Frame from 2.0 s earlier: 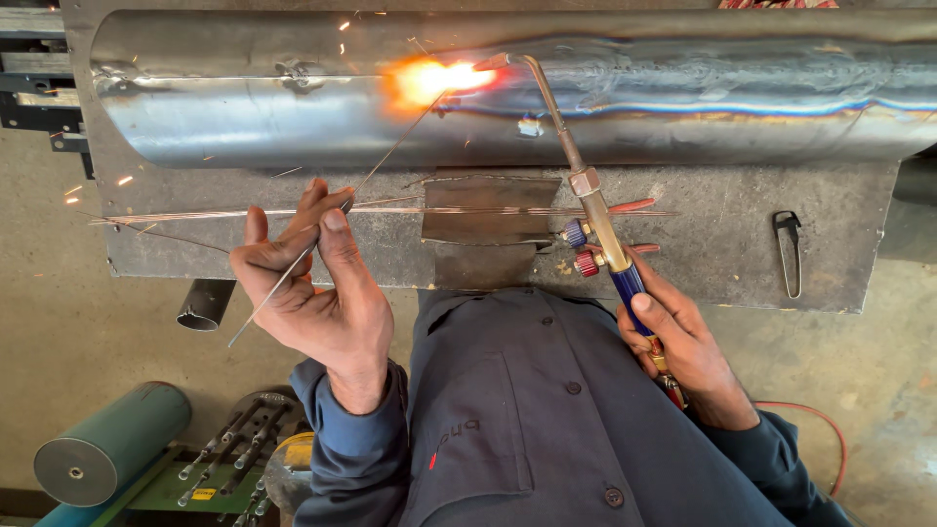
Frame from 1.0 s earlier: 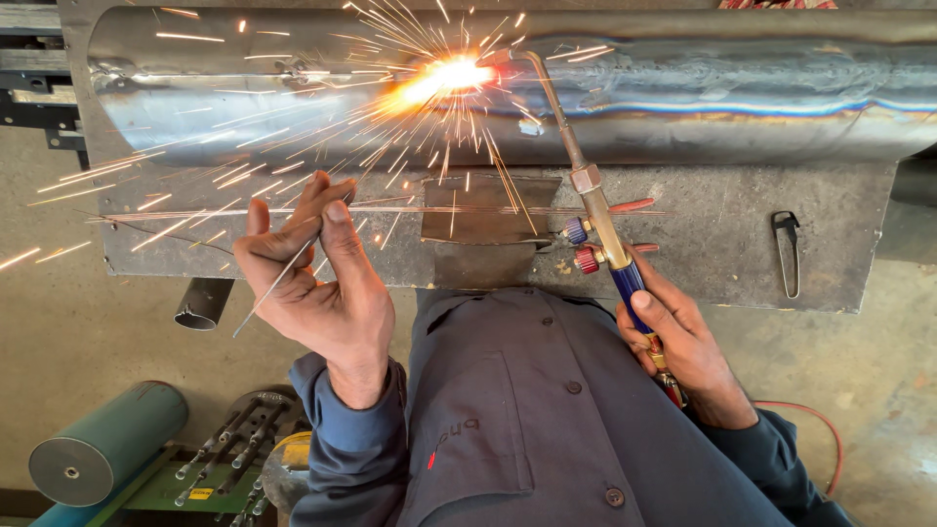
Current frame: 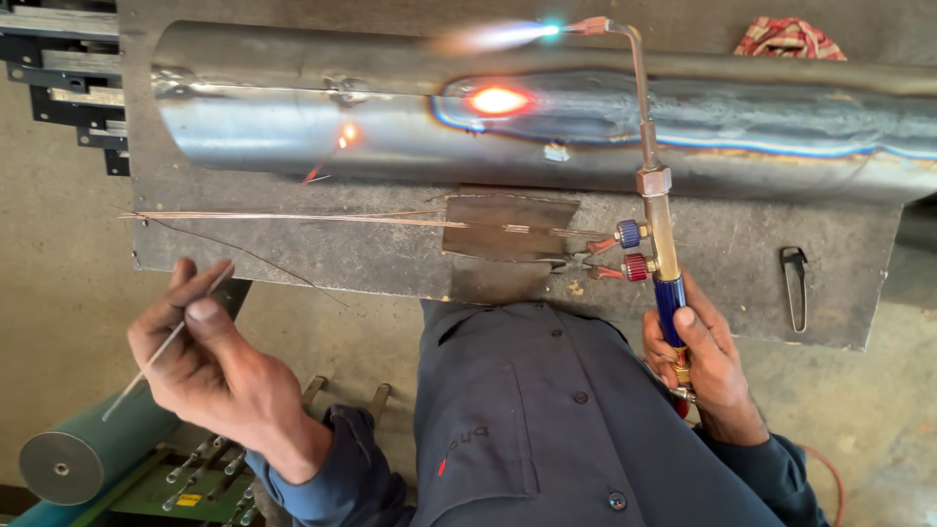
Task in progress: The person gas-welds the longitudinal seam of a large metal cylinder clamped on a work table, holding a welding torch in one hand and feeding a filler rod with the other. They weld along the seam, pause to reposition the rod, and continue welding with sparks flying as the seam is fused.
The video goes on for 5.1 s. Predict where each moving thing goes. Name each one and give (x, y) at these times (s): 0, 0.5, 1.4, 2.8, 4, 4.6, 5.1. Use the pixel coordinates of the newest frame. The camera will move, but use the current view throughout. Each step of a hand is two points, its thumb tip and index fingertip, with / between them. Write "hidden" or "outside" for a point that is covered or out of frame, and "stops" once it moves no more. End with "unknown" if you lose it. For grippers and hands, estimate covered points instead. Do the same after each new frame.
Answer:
brass welding torch with blue handle: (662, 234) (637, 219) (604, 389) (450, 239) (431, 250) stops
thin metal filler rod: (205, 297) (189, 284) (223, 316) (72, 30) (78, 67) stops
left hand: (168, 283)/(178, 274) (123, 302)/(93, 312) (202, 307)/(230, 300) (17, 24)/outside (38, 61)/outside stops
right hand: (685, 290)/(652, 235) (638, 304)/(634, 248) (592, 483)/(608, 408) (416, 326)/(457, 287) (393, 339)/(439, 301) stops

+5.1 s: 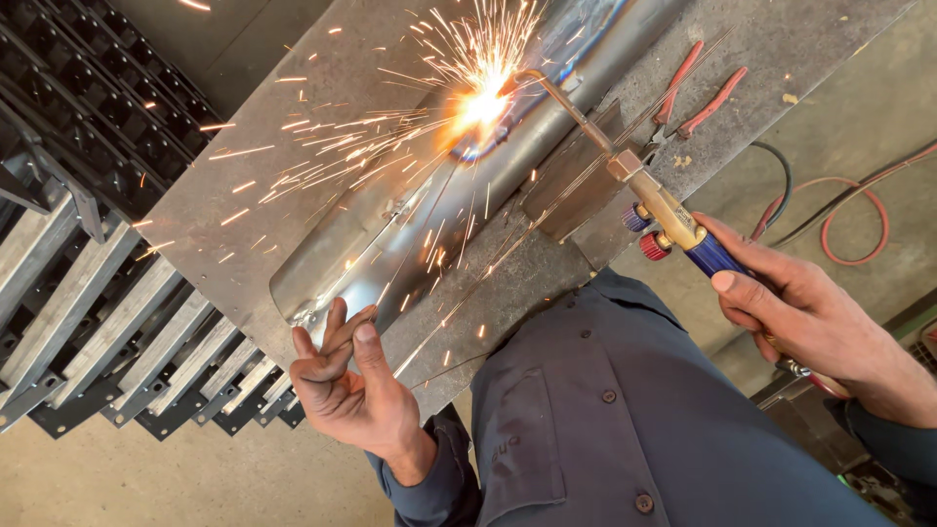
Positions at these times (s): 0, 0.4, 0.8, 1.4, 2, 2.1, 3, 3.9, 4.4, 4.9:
brass welding torch with blue handle: (659, 203) (658, 206) (662, 213) (658, 214) (659, 211) (658, 211) (649, 214) stops
thin metal filler rod: (378, 305) (380, 306) (381, 310) (381, 315) (377, 309) (380, 308) (376, 316) (388, 343) (391, 329) (388, 336)
left hand: (362, 323)/(342, 356) (363, 326)/(343, 355) (364, 329)/(346, 363) (366, 334)/(352, 365) (363, 328)/(343, 359) (365, 328)/(347, 360) (366, 334)/(356, 364) (391, 350)/(379, 369) stops
right hand: (720, 284)/(701, 233) (719, 286)/(700, 235) (730, 292)/(706, 240) (720, 293)/(701, 243) (718, 292)/(701, 240) (717, 291)/(698, 239) (719, 298)/(701, 249) (724, 308)/(701, 266) (720, 308)/(700, 262) (719, 302)/(700, 253)

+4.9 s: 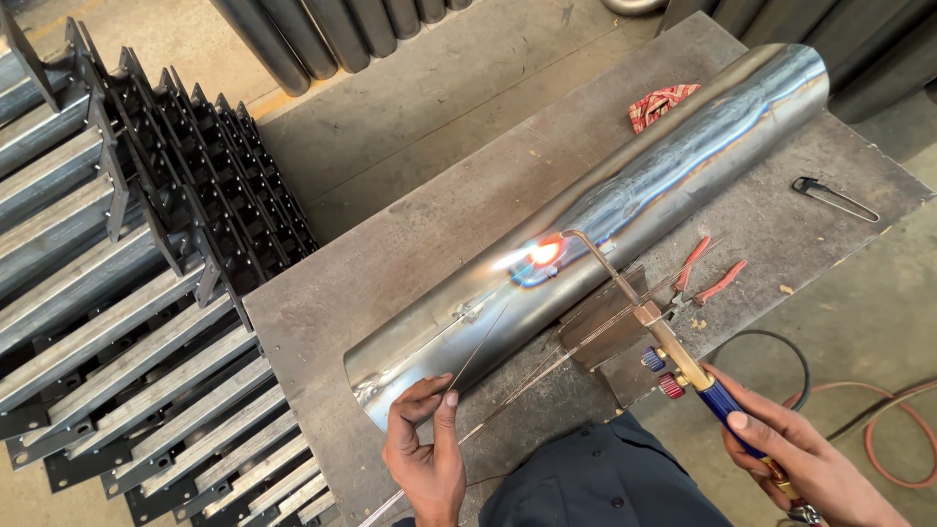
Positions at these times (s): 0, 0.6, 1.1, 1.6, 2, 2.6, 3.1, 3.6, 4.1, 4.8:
thin metal filler rod: (452, 386) (457, 385) (461, 384) (462, 381) (463, 377) (462, 375) (467, 368) stops
left hand: (449, 396)/(440, 408) (455, 396)/(443, 409) (461, 395)/(447, 404) (455, 396)/(443, 411) (454, 391)/(442, 413) (452, 389)/(441, 410) (458, 382)/(445, 404) stops
right hand: (735, 425)/(716, 383) (737, 424)/(715, 385) (730, 417)/(710, 377) (733, 403)/(713, 367) (725, 401)/(705, 364) stops

